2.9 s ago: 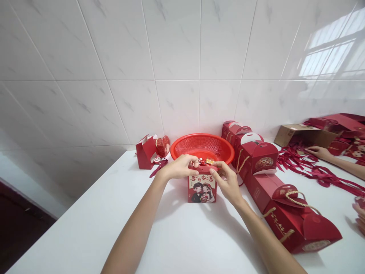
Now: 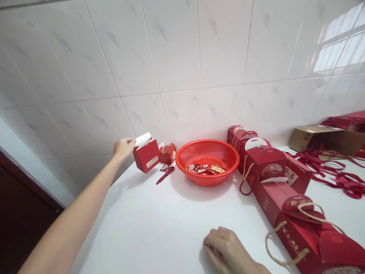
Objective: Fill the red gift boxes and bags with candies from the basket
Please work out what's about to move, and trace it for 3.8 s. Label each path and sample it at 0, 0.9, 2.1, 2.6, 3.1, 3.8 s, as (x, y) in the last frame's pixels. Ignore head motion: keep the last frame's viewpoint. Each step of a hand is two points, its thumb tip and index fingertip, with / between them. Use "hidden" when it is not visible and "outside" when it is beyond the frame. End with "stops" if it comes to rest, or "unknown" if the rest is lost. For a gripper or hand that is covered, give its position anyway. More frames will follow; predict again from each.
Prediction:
red gift bag with oval window: (147, 154) (205, 198) stops
left hand: (135, 142)/(138, 146) (193, 153)/(195, 163) (199, 179)/(204, 179) (198, 179)/(201, 178) (199, 179)/(200, 178) (202, 155)/(202, 151)
right hand: (209, 246)/(206, 254) (226, 192)/(222, 195) (223, 199)/(219, 202) stops

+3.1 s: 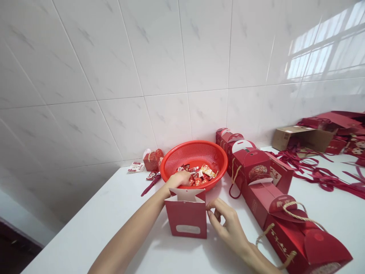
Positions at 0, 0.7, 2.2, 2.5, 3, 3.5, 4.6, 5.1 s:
red plastic basket: (194, 165) (186, 167) stops
dark red candy with white label: hidden hidden hidden (211, 182) (221, 189) (219, 196) (229, 196) (233, 194)
red and gold candy packet: hidden hidden hidden hidden hidden hidden (210, 173) (222, 196)
left hand: (188, 187)/(190, 185) (190, 161)/(191, 156) (200, 166)/(199, 162) (211, 175)/(211, 174) (202, 177)/(209, 174) (188, 186)/(195, 182) (202, 169)/(214, 168) (194, 165)/(204, 160)
right hand: (211, 210)/(207, 215) (211, 210)/(208, 214) (213, 199)/(211, 202) (225, 185)/(214, 194) (222, 191)/(221, 191) (220, 196)/(225, 197) (227, 188)/(226, 192) (223, 192)/(222, 195)

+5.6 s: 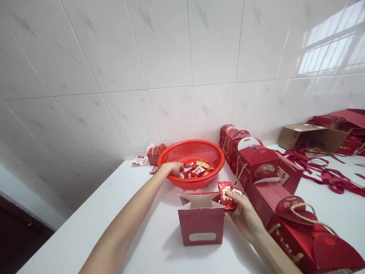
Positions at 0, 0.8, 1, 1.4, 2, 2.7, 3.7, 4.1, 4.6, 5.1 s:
red gift bag with oval window: (201, 221) (201, 221) (201, 221) (201, 221) (195, 214) (195, 211) (192, 221) (193, 221) (197, 206) (199, 210)
dark red candy with white label: (236, 193) (238, 192) (238, 191) (237, 192) (234, 194) (233, 195) (231, 196) (237, 192) (209, 173) (208, 169)
red and gold candy packet: (226, 195) (226, 192) (226, 192) (226, 193) (223, 197) (221, 200) (222, 202) (225, 195) (199, 171) (191, 174)
dark red wrapped candy: hidden (188, 160) (190, 160) (209, 194) (195, 176) (195, 175) hidden hidden hidden hidden
left hand: (178, 181)/(184, 174) (193, 166)/(192, 157) (197, 165)/(195, 159) (207, 204)/(212, 208) (194, 178)/(185, 188) (195, 178)/(190, 187) (191, 201)/(202, 183) (189, 184)/(198, 181) (192, 178)/(200, 178) (193, 192)/(201, 177)
right hand: (225, 190)/(225, 190) (226, 189)/(223, 188) (227, 189)/(224, 189) (225, 190)/(224, 190) (221, 193)/(221, 192) (219, 194)/(217, 190) (217, 197)/(217, 198) (223, 191)/(223, 190) (203, 169)/(203, 168) (192, 172)/(190, 169)

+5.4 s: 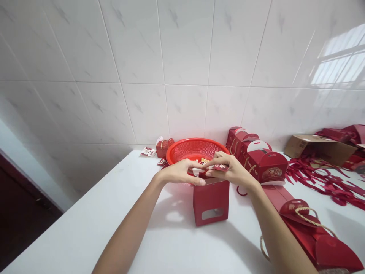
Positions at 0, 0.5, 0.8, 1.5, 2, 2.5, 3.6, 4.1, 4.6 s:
red gift bag with oval window: (211, 200) (211, 199) (212, 200) (212, 199) (211, 197) (210, 191) (210, 199) (256, 186) (299, 174)
dark red candy with white label: (220, 167) (223, 155) (215, 161) hidden hidden hidden hidden hidden hidden
left hand: (206, 184)/(211, 173) (206, 185)/(212, 171) (206, 186)/(213, 172) (207, 186)/(214, 174) (207, 184)/(212, 172) (204, 170)/(211, 162) (204, 179)/(211, 177) (208, 161)/(210, 165) (210, 176)/(208, 175)
right hand: (205, 171)/(204, 169) (220, 153)/(221, 154) (210, 160)/(212, 165) (209, 174)/(210, 181) (217, 177)/(216, 168) (222, 172)/(216, 163) (220, 178)/(217, 180) unknown

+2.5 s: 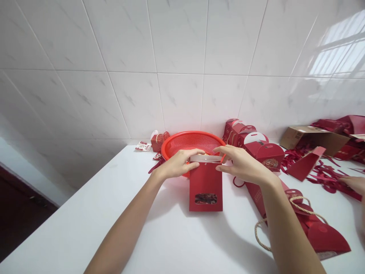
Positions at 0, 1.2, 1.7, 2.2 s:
red gift bag with oval window: (206, 185) (206, 192) (251, 178) (293, 165)
left hand: (199, 164)/(206, 155) (199, 173)/(206, 171) (202, 155)/(205, 159) (206, 170)/(204, 169)
right hand: (218, 166)/(211, 156) (215, 171)/(212, 174) unknown

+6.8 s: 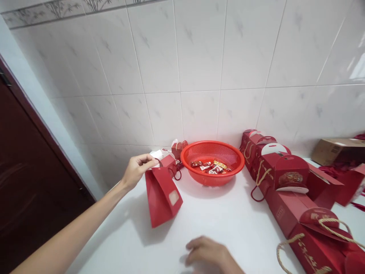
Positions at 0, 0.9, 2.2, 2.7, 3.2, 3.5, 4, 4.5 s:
red gift bag with oval window: (163, 195) (198, 210) hidden (186, 214) (189, 213) (190, 213) (192, 208) (193, 208)
left hand: (158, 161)/(154, 168) (197, 180)/(191, 185) (214, 181)/(221, 174) (212, 186)/(217, 170) (208, 178)/(213, 173) (209, 175)/(213, 170) (213, 171)/(211, 169) (220, 178)/(220, 173)

